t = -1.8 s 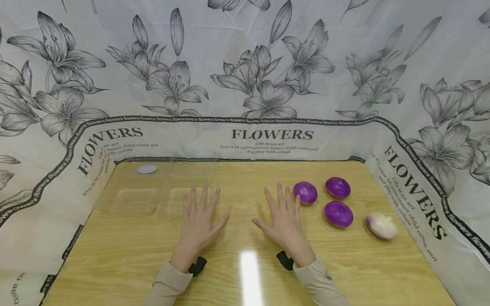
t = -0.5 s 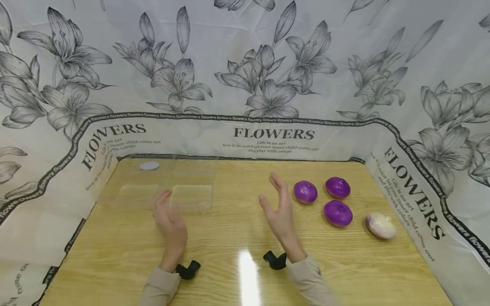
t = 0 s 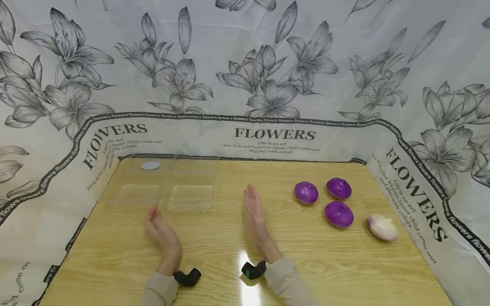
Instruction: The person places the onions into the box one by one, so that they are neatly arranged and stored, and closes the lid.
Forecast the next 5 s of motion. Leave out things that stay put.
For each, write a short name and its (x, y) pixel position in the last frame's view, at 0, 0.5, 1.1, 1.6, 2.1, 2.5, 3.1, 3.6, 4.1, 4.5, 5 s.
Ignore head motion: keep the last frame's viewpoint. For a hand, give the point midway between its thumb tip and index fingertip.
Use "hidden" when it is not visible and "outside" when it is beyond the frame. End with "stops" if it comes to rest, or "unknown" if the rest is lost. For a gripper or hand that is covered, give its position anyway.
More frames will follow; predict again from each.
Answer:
clear plastic clamshell box: (192, 191) (192, 191) (194, 191) (206, 192) (222, 193) (232, 195) (236, 201) (235, 206) (237, 210) stops
left hand: (165, 209) (171, 204) (176, 197) (190, 200) (208, 205) (220, 205) (220, 209) (219, 208) (222, 216) stops
right hand: (256, 193) (232, 199) (228, 201) (240, 204) (257, 207) (269, 208) (271, 212) (271, 215) (276, 217) (310, 192) (316, 185)

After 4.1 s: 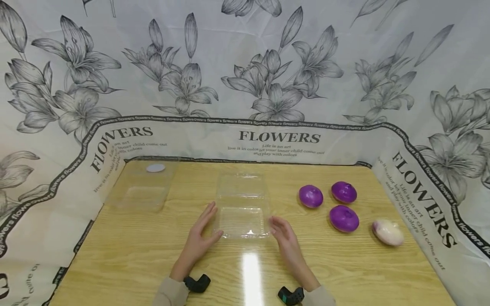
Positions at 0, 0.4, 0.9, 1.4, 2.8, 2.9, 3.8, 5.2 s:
purple onion: (311, 196) (311, 196) (311, 196) (310, 197) (305, 199) (304, 197) (269, 182) (231, 210)
right hand: (280, 221) (315, 196) (321, 189) (318, 193) (313, 195) (313, 193) (275, 180) (237, 209)

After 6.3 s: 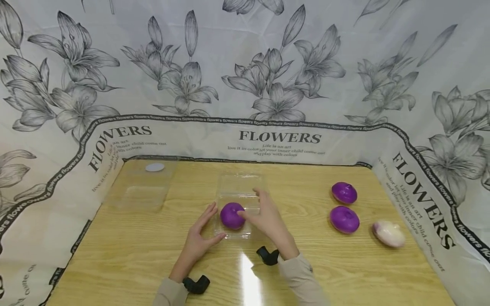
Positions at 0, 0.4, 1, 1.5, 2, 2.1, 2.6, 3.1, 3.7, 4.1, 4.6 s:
purple onion: (345, 219) (345, 219) (345, 219) (345, 220) (345, 215) (342, 213) (325, 198) (304, 190) (274, 197) (258, 217) (254, 222)
right hand: (255, 199) (302, 189) (359, 201) (351, 214) (351, 210) (348, 208) (331, 193) (308, 186) (279, 196) (262, 213) (258, 217)

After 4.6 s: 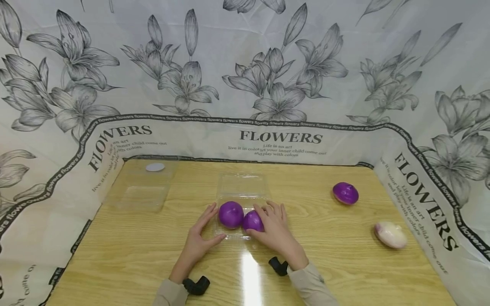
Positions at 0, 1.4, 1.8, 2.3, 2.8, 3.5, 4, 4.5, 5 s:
left hand: (230, 222) (229, 222) (229, 222) (229, 222) (229, 222) (223, 225) (225, 232) stops
right hand: (258, 217) (275, 192) (276, 192) (277, 197) (279, 207) (282, 220) (279, 226) stops

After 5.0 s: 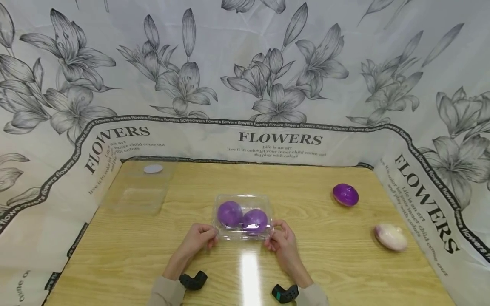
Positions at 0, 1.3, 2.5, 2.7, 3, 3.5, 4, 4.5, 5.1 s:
clear plastic clamshell box: (243, 218) (244, 216) (244, 196) (243, 187) (243, 179) (244, 171) stops
purple onion: (230, 215) (230, 215) (232, 193) (232, 185) (232, 177) (234, 168) stops
purple onion: (255, 222) (255, 222) (255, 200) (255, 191) (254, 181) (254, 174) stops
left hand: (225, 237) (223, 230) (229, 198) (229, 189) (229, 179) (231, 172) (232, 173) (216, 189) (110, 220)
right hand: (277, 229) (283, 225) (274, 198) (273, 189) (273, 181) (274, 174) (273, 174) (279, 189) (203, 211)

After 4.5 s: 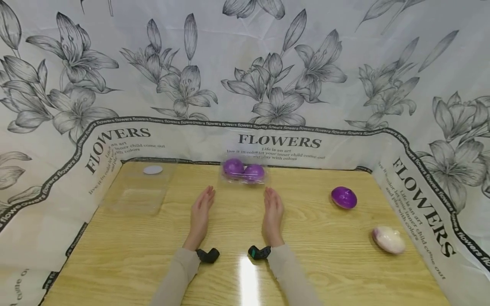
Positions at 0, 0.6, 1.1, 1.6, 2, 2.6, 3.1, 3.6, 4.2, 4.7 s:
clear clamshell box with oval label: (142, 188) (142, 188) (142, 188) (144, 201) (155, 218) (179, 240) (213, 251) (239, 243) (242, 235) (242, 234)
left hand: (215, 190) (110, 220) (108, 204) (111, 214) (125, 233) (153, 262) (189, 274) (216, 267) (220, 241) (222, 241)
right hand: (277, 191) (202, 212) (175, 202) (177, 211) (192, 233) (229, 253) (264, 271) (286, 264) (287, 255) (326, 203)

